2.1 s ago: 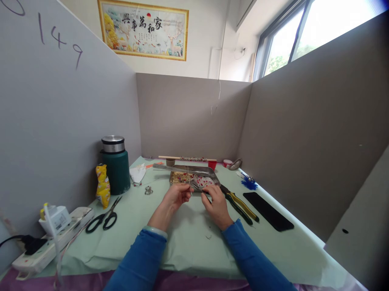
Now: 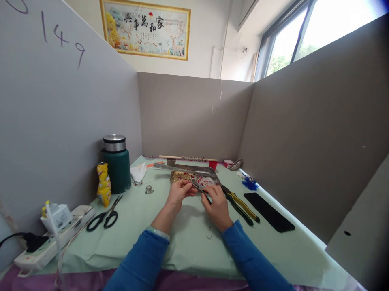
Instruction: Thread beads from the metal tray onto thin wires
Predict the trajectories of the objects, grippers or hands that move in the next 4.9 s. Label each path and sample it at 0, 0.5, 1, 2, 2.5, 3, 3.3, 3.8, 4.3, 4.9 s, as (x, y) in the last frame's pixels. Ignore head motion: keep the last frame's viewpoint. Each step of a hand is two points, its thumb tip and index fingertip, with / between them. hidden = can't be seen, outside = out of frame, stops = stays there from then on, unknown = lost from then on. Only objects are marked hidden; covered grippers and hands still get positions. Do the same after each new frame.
small dark-handled pliers: (202, 191) (202, 191) (203, 191) (198, 207) (199, 211) stops
thin beaded wire piece: (193, 184) (193, 184) (193, 184) (190, 185) (198, 189) (199, 186) (198, 188) (196, 190) (198, 190) (199, 190)
left hand: (194, 183)/(192, 184) (195, 183)/(192, 184) (194, 183)/(192, 184) (190, 184)/(188, 183) (200, 189)/(197, 190) (202, 188)/(198, 189) (199, 185)/(197, 188) (199, 188)/(197, 191) (201, 193)/(196, 191) (199, 196)/(198, 192)
right hand: (205, 194)/(202, 190) (205, 194)/(201, 190) (205, 194)/(202, 192) (197, 206)/(196, 206) (200, 193)/(199, 191) (202, 187)/(200, 188) (199, 190)/(198, 193) (200, 194)/(195, 195) (201, 192)/(198, 194) (202, 191)/(200, 196)

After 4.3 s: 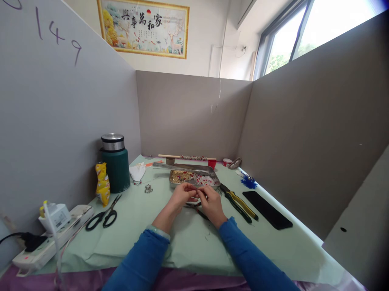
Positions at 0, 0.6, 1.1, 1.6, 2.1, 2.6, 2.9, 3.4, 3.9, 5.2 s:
small dark-handled pliers: (198, 210) (198, 210) (198, 210) (198, 210) (198, 210) (198, 210) (198, 210) (198, 210) (198, 210) (205, 194)
left hand: (200, 192)/(195, 190) (198, 195)/(197, 190) (198, 195)/(197, 192) (201, 195)/(197, 193) (200, 192)/(198, 195) (203, 195)/(199, 197) (202, 195)/(198, 196) (200, 194)/(198, 196) (193, 184)/(191, 186) (196, 189)/(192, 191)

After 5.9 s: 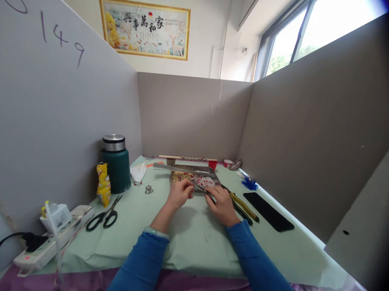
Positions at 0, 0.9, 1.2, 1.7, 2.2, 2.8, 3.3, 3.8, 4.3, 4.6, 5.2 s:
thin beaded wire piece: (195, 186) (195, 187) (194, 187) (194, 189) (194, 189) (194, 192) (193, 194) (193, 189) stops
left hand: (193, 187)/(194, 189) (193, 189)/(194, 191) (193, 189)/(194, 191) (193, 191)/(194, 193) (193, 191)/(194, 193) (195, 194)/(193, 197) (196, 196)/(192, 197) (196, 190)/(193, 193) (196, 192)/(192, 195) (196, 191)/(191, 192) (195, 190)/(191, 190)

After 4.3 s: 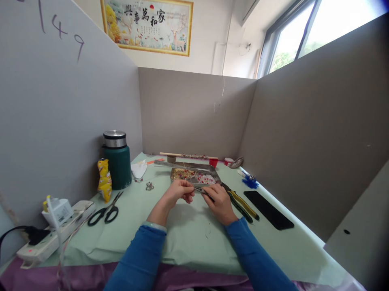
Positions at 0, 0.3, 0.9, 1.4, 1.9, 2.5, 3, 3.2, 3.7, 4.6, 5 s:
small dark-handled pliers: (205, 192) (204, 192) (204, 191) (212, 189) (205, 189) (203, 191) (203, 192) (203, 192) (203, 191) (203, 209) (203, 209)
left hand: (197, 189)/(193, 192) (197, 188)/(192, 189) (196, 187)/(192, 187) (196, 183)/(192, 184) (198, 183)/(195, 184) (198, 187)/(196, 188) (196, 187)/(194, 188) (195, 187)/(193, 187) (194, 186)/(192, 185) (197, 186)/(195, 186) (201, 184)/(199, 187)

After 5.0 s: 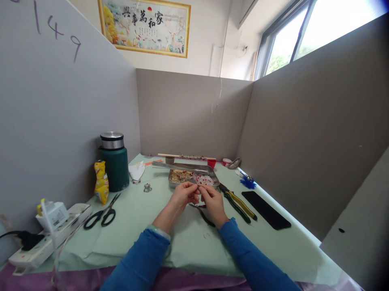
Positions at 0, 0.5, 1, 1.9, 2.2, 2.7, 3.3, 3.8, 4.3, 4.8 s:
thin beaded wire piece: (198, 186) (197, 187) (199, 188) (200, 189) (199, 189) (201, 192) (203, 193) (202, 193) (199, 186) (197, 192)
left hand: (199, 186)/(197, 188) (199, 186)/(197, 191) (200, 187)/(197, 192) (200, 187)/(200, 193) (200, 189)/(198, 192) (204, 193)/(202, 199) (205, 195)/(200, 200) (202, 193)/(198, 196) (195, 187)/(192, 190) (198, 189)/(196, 193)
right hand: (201, 188)/(198, 186) (202, 189)/(198, 190) (203, 189)/(199, 192) (203, 189)/(204, 193) (202, 190)/(201, 191) (203, 189)/(204, 188) (206, 187)/(204, 187) (212, 184)/(207, 187) (209, 188)/(205, 186) (200, 194)/(196, 192)

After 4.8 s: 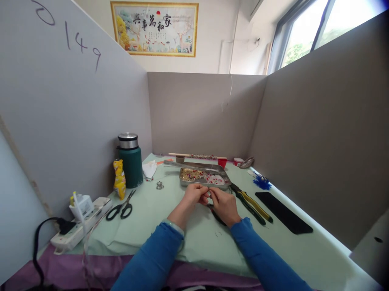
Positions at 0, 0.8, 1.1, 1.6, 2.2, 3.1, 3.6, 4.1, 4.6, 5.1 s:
thin beaded wire piece: (208, 190) (200, 176) (201, 178) (199, 178) (198, 178) (205, 182) (202, 179) (208, 180) (211, 185) (213, 189)
left hand: (210, 187)/(208, 192) (197, 175)/(194, 179) (201, 178)/(198, 182) (199, 178)/(197, 182) (197, 178)/(196, 181) (202, 182)/(200, 186) (201, 179)/(198, 184) (207, 186)/(203, 190) (209, 191)/(205, 194) (212, 193)/(207, 197)
right hand: (212, 192)/(208, 190) (206, 188)/(205, 185) (209, 192)/(208, 194) (214, 192)/(215, 190) (211, 186)/(209, 185) (214, 182)/(212, 182) (215, 179)/(214, 181) (219, 174)/(220, 177) (225, 173)/(224, 171) (228, 171)/(223, 171)

